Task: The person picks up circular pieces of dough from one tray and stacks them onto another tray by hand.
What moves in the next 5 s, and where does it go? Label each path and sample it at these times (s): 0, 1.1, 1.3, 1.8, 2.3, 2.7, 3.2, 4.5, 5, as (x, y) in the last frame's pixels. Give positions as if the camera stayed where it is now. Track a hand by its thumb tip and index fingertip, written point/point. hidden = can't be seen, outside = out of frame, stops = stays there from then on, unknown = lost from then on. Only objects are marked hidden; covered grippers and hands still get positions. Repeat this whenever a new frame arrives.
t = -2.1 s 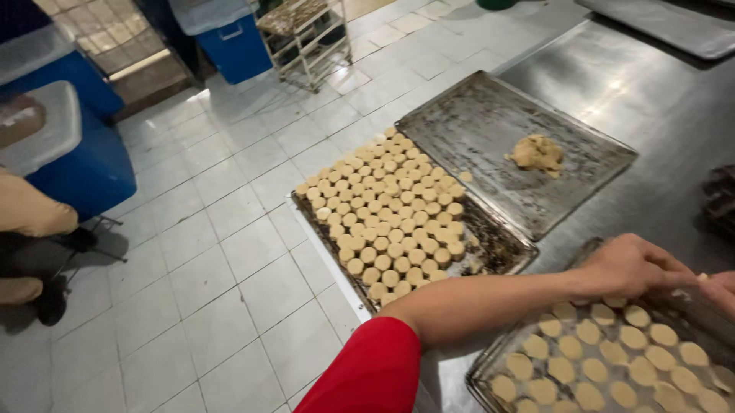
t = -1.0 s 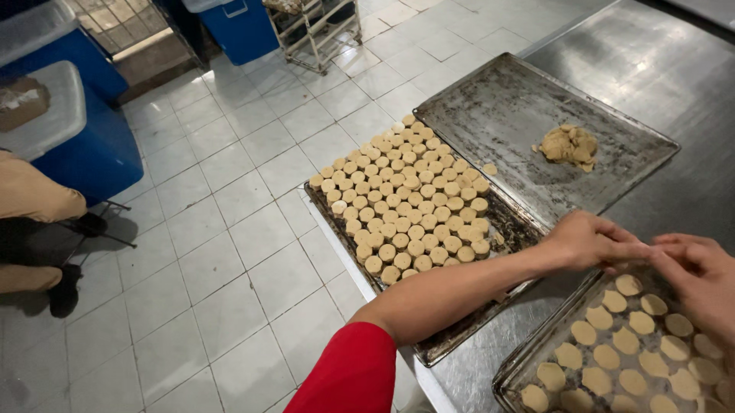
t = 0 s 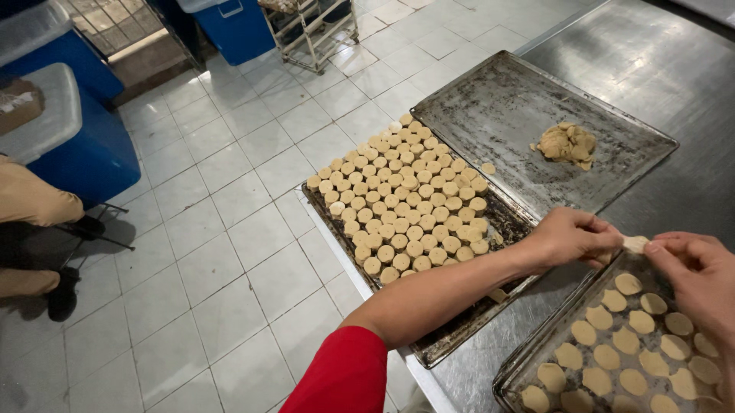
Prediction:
round dough piece: (635, 243) (627, 230) (626, 231) (620, 234) (613, 236) (617, 249) hidden hidden (605, 265)
stack of dough rounds: hidden hidden hidden hidden hidden hidden (594, 224) (712, 301) outside
left hand: (621, 238)/(620, 236) (627, 221)/(627, 220) (619, 220)/(620, 221) (619, 221)/(617, 226) (610, 220)/(610, 222) (542, 216)/(538, 213) (605, 238)/(611, 222) (713, 306)/(702, 304) outside
right hand: (650, 247)/(652, 253) (646, 222)/(643, 223) (645, 224)/(642, 224) (638, 221)/(634, 221) (628, 222)/(628, 223) (629, 243)/(638, 243) (626, 242)/(630, 243) (722, 309)/(730, 314) outside

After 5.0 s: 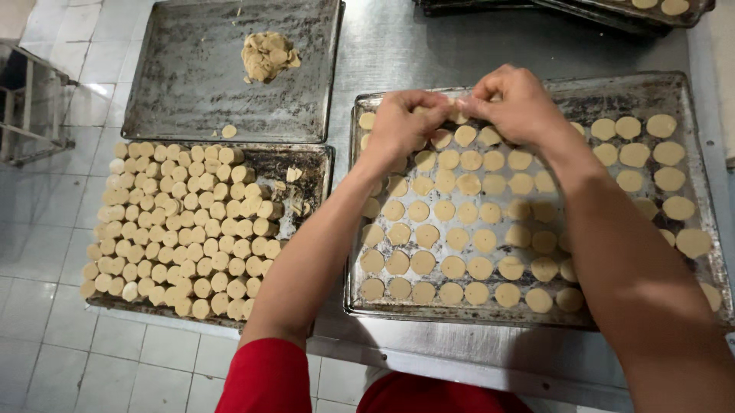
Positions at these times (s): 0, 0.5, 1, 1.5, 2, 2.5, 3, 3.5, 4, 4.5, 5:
metal baking tray of spaced dough rounds: (523, 203) (523, 203) (523, 203) (523, 203) (523, 203) (523, 203) (523, 203) (523, 203) (506, 214) (488, 214) (500, 214)
stack of dough rounds: (442, 111) (489, 103) (533, 105) (591, 104) (663, 100) outside (732, 102) (636, 138) (362, 255) (292, 264) (334, 263)
left hand: (449, 108)/(449, 110) (503, 113)/(498, 91) (548, 112)/(540, 96) (602, 115)/(600, 96) (676, 107)/(670, 91) outside outside (638, 154)/(642, 124) (366, 271)/(368, 242) (302, 273)/(294, 250) (339, 273)/(329, 250)
right hand: (462, 106)/(474, 107) (508, 107)/(512, 107) (550, 107)/(555, 104) (614, 111)/(625, 107) (676, 109)/(692, 106) outside outside (722, 128)/(732, 128) (632, 105)/(643, 98) (580, 242)/(592, 231) (671, 273)/(668, 257)

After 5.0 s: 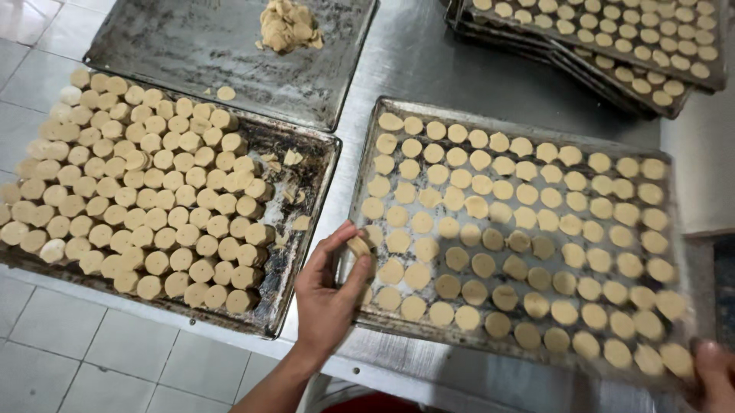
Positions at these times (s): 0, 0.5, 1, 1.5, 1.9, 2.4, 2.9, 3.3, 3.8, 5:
metal baking tray of spaced dough rounds: (519, 229) (552, 182) outside (595, 61) hidden hidden hidden hidden hidden hidden
stack of dough rounds: (358, 245) (326, 184) (341, 247) (369, 271) (335, 330) (349, 349) (405, 358) hidden hidden hidden
round dough piece: hidden hidden hidden hidden hidden hidden hidden (451, 351) (460, 333) hidden
left hand: (364, 259)/(355, 229) (329, 204)/(317, 171) (342, 263)/(340, 234) (369, 286)/(366, 260) (334, 349)/(321, 338) (350, 368)/(346, 362) (396, 371)/(399, 366) (437, 388)/(434, 357) (299, 293)/(301, 274) (461, 365)/(466, 336)
right hand: (707, 318)/(700, 301) (731, 283)/(716, 255) outside (571, 257)/(559, 247) (352, 340)/(359, 332) (371, 351)/(382, 340) (421, 368)/(424, 358) (461, 357)/(461, 351) (467, 340)/(481, 332) (471, 363)/(473, 351)

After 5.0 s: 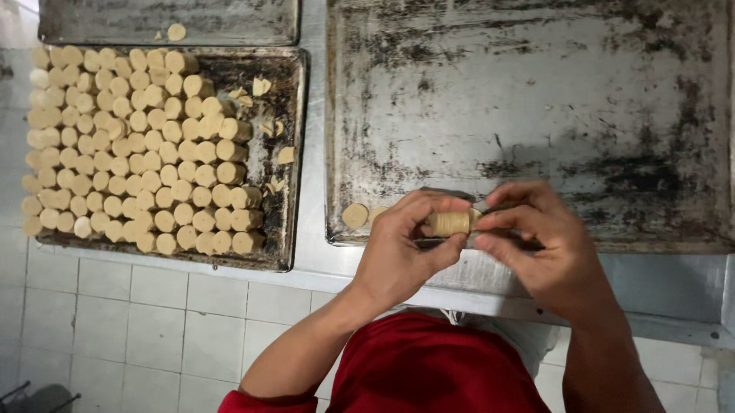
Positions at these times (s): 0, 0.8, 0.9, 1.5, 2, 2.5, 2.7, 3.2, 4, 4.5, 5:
stack of dough rounds: (451, 223) (504, 232) (504, 234) (473, 229) (489, 228) (563, 234) (585, 236) (647, 234) outside (697, 224) (395, 201)
left hand: (463, 244)/(466, 209) (514, 251)/(522, 220) (512, 251)/(521, 217) (482, 249)/(490, 215) (495, 249)/(505, 216) (564, 253)/(576, 223) (588, 254)/(600, 226) (649, 253)/(664, 226) outside (685, 246)/(711, 210) (402, 226)/(392, 204)
right hand: (478, 240)/(480, 226) (535, 236)/(540, 229) (546, 229)/(557, 224) (513, 233)/(524, 223) (509, 244)/(521, 236) (587, 248)/(596, 239) (602, 257)/(609, 245) (680, 248)/(698, 255) outside (724, 267)/outside (407, 212)/(411, 185)

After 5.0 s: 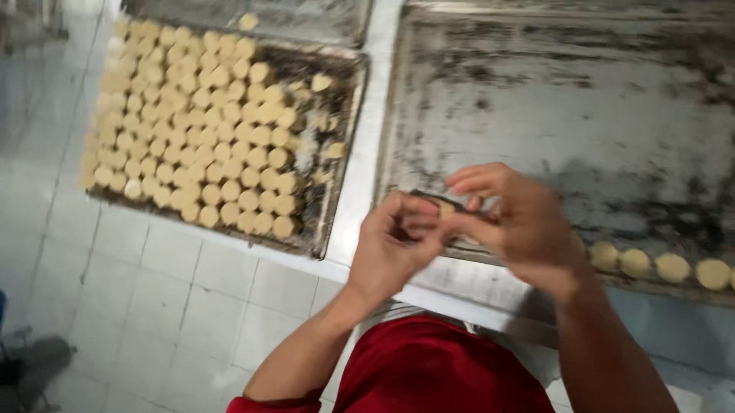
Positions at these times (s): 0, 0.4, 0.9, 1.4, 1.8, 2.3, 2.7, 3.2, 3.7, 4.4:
stack of dough rounds: (447, 211) (352, 181) (377, 180) (418, 191) (472, 202) hidden hidden hidden hidden hidden
stack of dough rounds: hidden hidden hidden hidden hidden hidden (393, 170) (496, 215) (540, 222) (605, 231)
left hand: (450, 234)/(443, 213) (350, 194)/(343, 195) (378, 198)/(372, 197) (420, 209)/(419, 208) (468, 223)/(464, 213) (295, 182)/(297, 174) (402, 184)/(404, 154) (507, 233)/(513, 201) (552, 241)/(561, 211) (608, 251)/(624, 221)
right hand: (458, 222)/(464, 199) (365, 186)/(369, 188) (416, 191)/(424, 187) (451, 201)/(456, 198) (492, 210)/(496, 207) (522, 193)/(536, 194) (508, 199)/(515, 186) (524, 224)/(523, 223) (560, 237)/(570, 230) (628, 251)/(640, 249)

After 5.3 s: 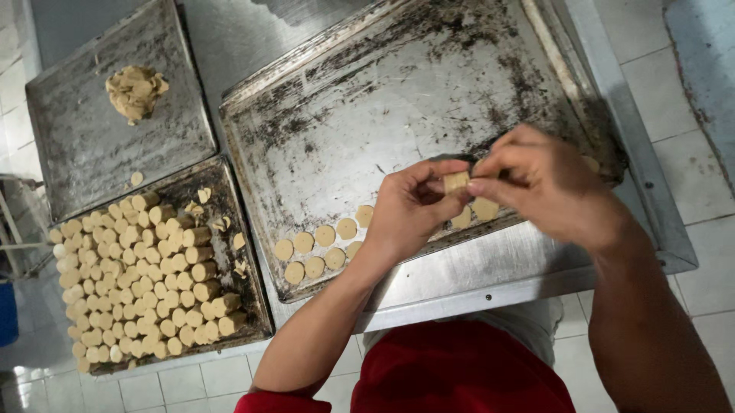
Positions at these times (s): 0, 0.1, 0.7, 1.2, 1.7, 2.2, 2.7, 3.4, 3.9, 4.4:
stack of dough rounds: (456, 181) (465, 179) (513, 165) (536, 150) (525, 122) (510, 122) (472, 140) (401, 171) (362, 188) hidden
left hand: (467, 197)/(467, 167) (472, 193)/(473, 165) (518, 182)/(521, 156) (542, 167)/(546, 135) (528, 137)/(534, 108) (507, 141)/(514, 104) (472, 156)/(461, 155) (399, 185)/(404, 182) (364, 212)/(364, 199) (194, 233)/(163, 217)
right hand: (485, 185)/(492, 177) (493, 179)/(501, 172) (554, 154)/(566, 147) (572, 153)/(584, 143) (550, 125)/(556, 123) (533, 126)/(548, 119) (489, 146)/(501, 140) (414, 180)/(426, 171) (388, 179)/(393, 154) (361, 173)/(344, 149)

